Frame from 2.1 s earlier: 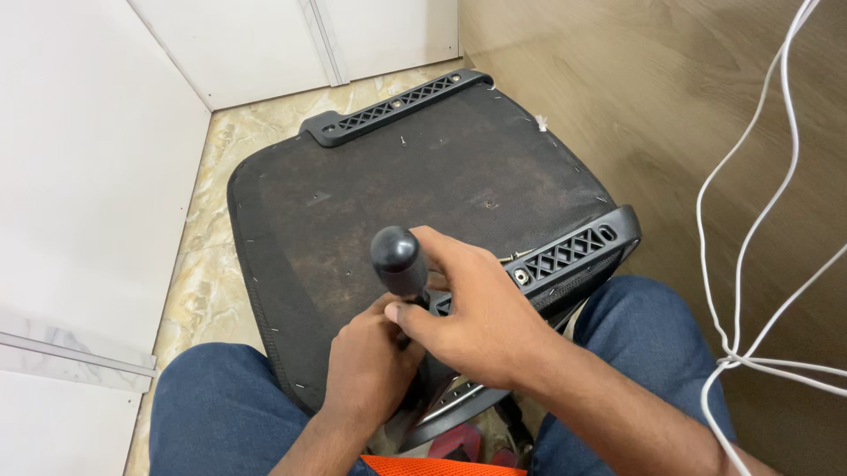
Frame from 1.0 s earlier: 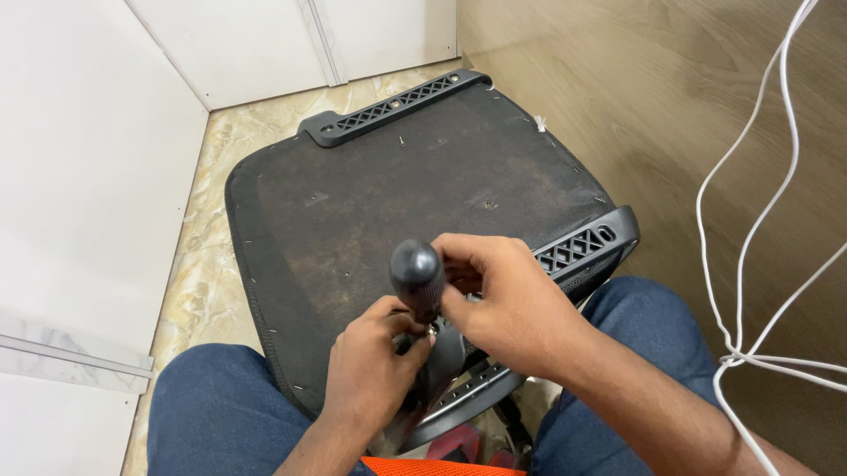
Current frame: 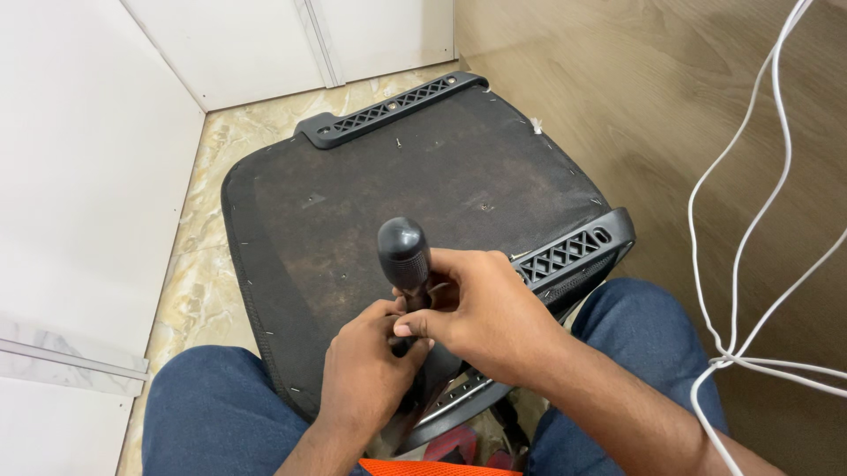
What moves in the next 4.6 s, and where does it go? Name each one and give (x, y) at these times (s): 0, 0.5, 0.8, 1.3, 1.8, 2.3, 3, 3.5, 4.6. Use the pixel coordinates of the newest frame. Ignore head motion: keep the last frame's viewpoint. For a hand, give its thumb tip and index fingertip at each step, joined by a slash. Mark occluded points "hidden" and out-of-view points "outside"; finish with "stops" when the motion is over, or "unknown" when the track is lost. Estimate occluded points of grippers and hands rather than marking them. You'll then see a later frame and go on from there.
black-handled screwdriver: (409, 270) (437, 256) (445, 258) (415, 268) (393, 275) (398, 278) (383, 280) (384, 273) (374, 261)
right hand: (401, 331)/(398, 300) (405, 314)/(424, 292) (403, 317)/(442, 293) (415, 318)/(422, 297) (383, 319)/(398, 294) (384, 333)/(421, 287) (380, 331)/(403, 289) (378, 310)/(375, 278) (415, 292)/(396, 261)

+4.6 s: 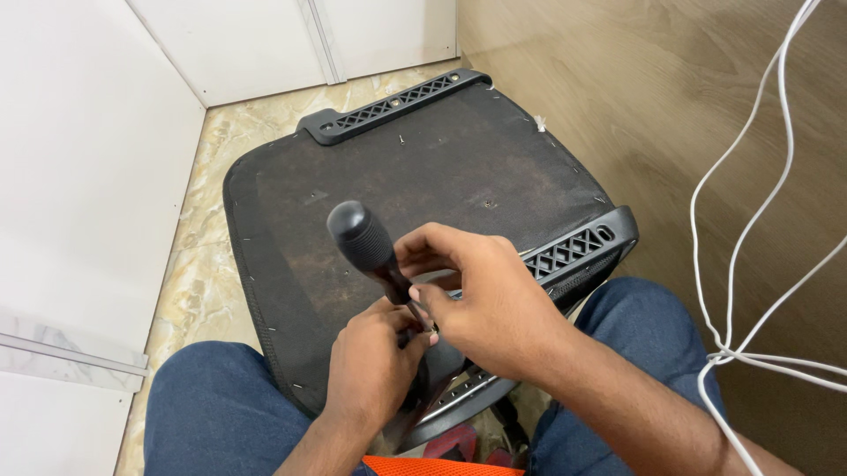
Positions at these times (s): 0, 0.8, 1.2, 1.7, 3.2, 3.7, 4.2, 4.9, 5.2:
black-handled screwdriver: (376, 258) (377, 276) (393, 256) (399, 269) (403, 270) (413, 255) (410, 265) stops
left hand: (432, 337)/(424, 324) (414, 337)/(408, 323) (433, 339)/(421, 330) stops
right hand: (417, 289)/(398, 259) (399, 317)/(387, 284) (408, 306)/(396, 272) (421, 312)/(407, 279) (394, 319)/(418, 275) (424, 302)/(424, 279) (400, 316)/(423, 275) (429, 302)/(413, 276) (418, 301)/(419, 265)

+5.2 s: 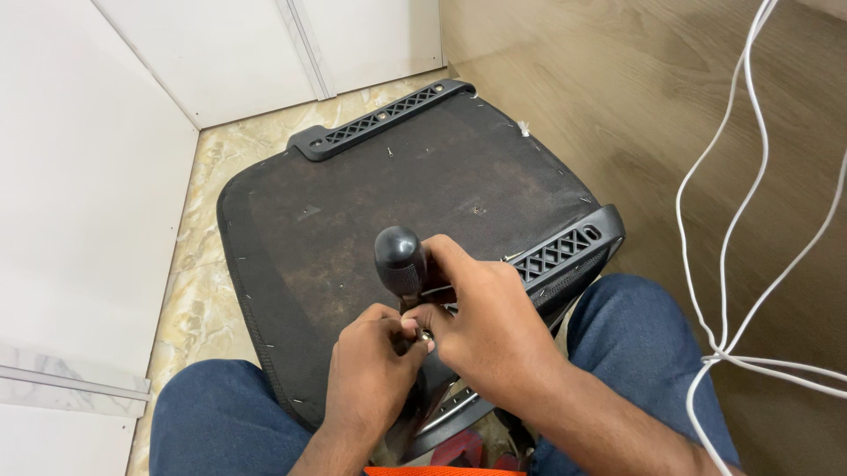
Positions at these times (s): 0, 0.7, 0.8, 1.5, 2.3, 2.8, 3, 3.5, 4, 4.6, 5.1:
black-handled screwdriver: (405, 275) (382, 279) (387, 278) (376, 283) (396, 271) (380, 303) (386, 293) (400, 266) (393, 276) (392, 278) (396, 282)
left hand: (427, 343)/(407, 342) (423, 344)/(409, 346) (425, 346)/(409, 341) (415, 338)/(401, 324) (424, 339)/(403, 340) (418, 336)/(414, 334) (422, 336)/(414, 327) (431, 342)/(409, 335) stops
right hand: (408, 311)/(408, 275) (409, 322)/(383, 294) (400, 318)/(382, 283) (387, 325)/(395, 277) (403, 321)/(412, 291) (387, 341)/(407, 300) (389, 335)/(418, 301) (413, 309)/(400, 273) (402, 317)/(404, 278) (401, 316)/(404, 281) (393, 320)/(411, 293)

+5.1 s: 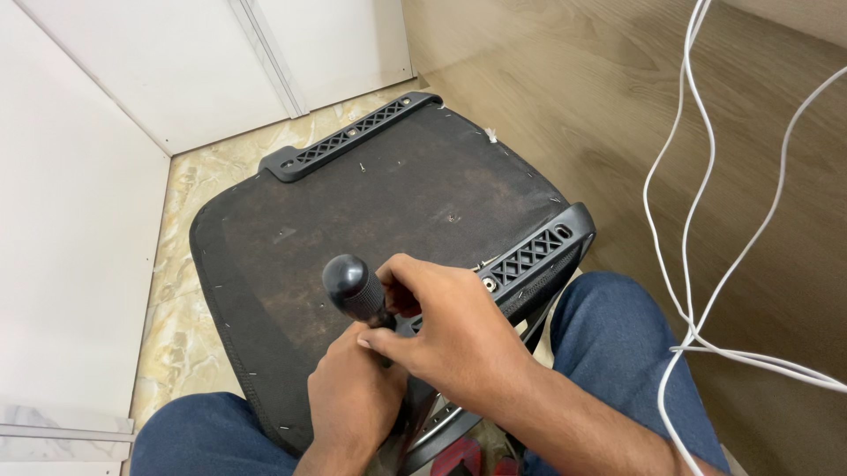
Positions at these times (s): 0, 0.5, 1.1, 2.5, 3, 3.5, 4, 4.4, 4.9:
black-handled screwdriver: (363, 299) (365, 283) (365, 293) (374, 274) (372, 283) (367, 283) (367, 284) (367, 286) (362, 297)
left hand: (402, 356)/(385, 349) (400, 350)/(384, 353) (403, 352)/(390, 351) (400, 350)/(392, 345) (408, 356)/(396, 350) (406, 357)/(392, 352) (407, 357)/(396, 343) (396, 348)/(392, 349) (398, 351)/(402, 321)
right hand: (361, 337)/(379, 308) (380, 323)/(358, 283) (367, 330)/(379, 283) (383, 323)/(379, 277) (391, 314)/(369, 287) (389, 315)/(372, 286) (392, 322)/(377, 284) (376, 331)/(380, 296) (368, 338)/(379, 312)

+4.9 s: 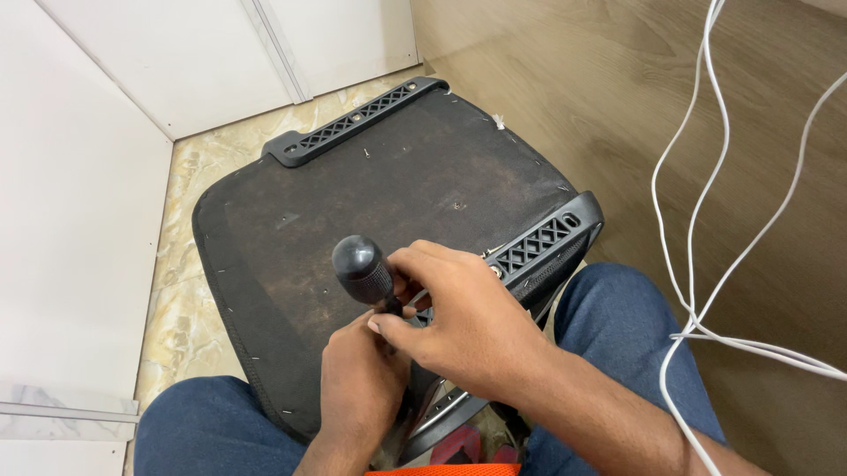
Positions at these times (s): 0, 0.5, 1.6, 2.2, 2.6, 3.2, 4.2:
black-handled screwdriver: (371, 283) (373, 269) (358, 298) (383, 272) (369, 281) (364, 284) (363, 278)
left hand: (405, 338)/(408, 309) (409, 335)/(405, 323) (404, 333)/(404, 317) (407, 345)/(404, 328) (409, 342)/(395, 342) (411, 341)/(407, 336) (407, 333)/(415, 327)
right hand: (376, 324)/(387, 298) (380, 319)/(389, 295) (365, 335)/(384, 304) (371, 317)/(373, 265) (398, 316)/(375, 276) (369, 320)/(371, 267) (387, 317)/(374, 283)

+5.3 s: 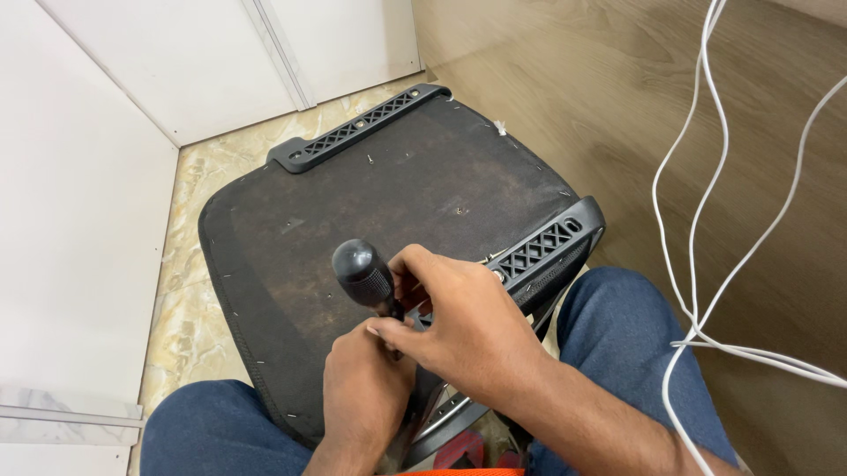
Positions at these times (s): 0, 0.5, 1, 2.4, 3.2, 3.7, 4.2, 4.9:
black-handled screwdriver: (372, 287) (372, 296) (367, 291) (391, 279) (358, 300) (358, 323) (367, 297) (384, 288)
left hand: (408, 341)/(406, 338) (402, 340)/(403, 333) (398, 333)/(399, 336) (404, 341)/(411, 338) (410, 330)/(407, 339) (413, 334)/(420, 322) (417, 332)/(410, 338) (404, 340)/(401, 341)
right hand: (374, 328)/(396, 296) (369, 334)/(390, 290) (386, 329)/(365, 290) (375, 327)/(398, 293) (390, 339)/(376, 301) (380, 353)/(398, 319) (389, 334)/(392, 301) (399, 330)/(389, 291)

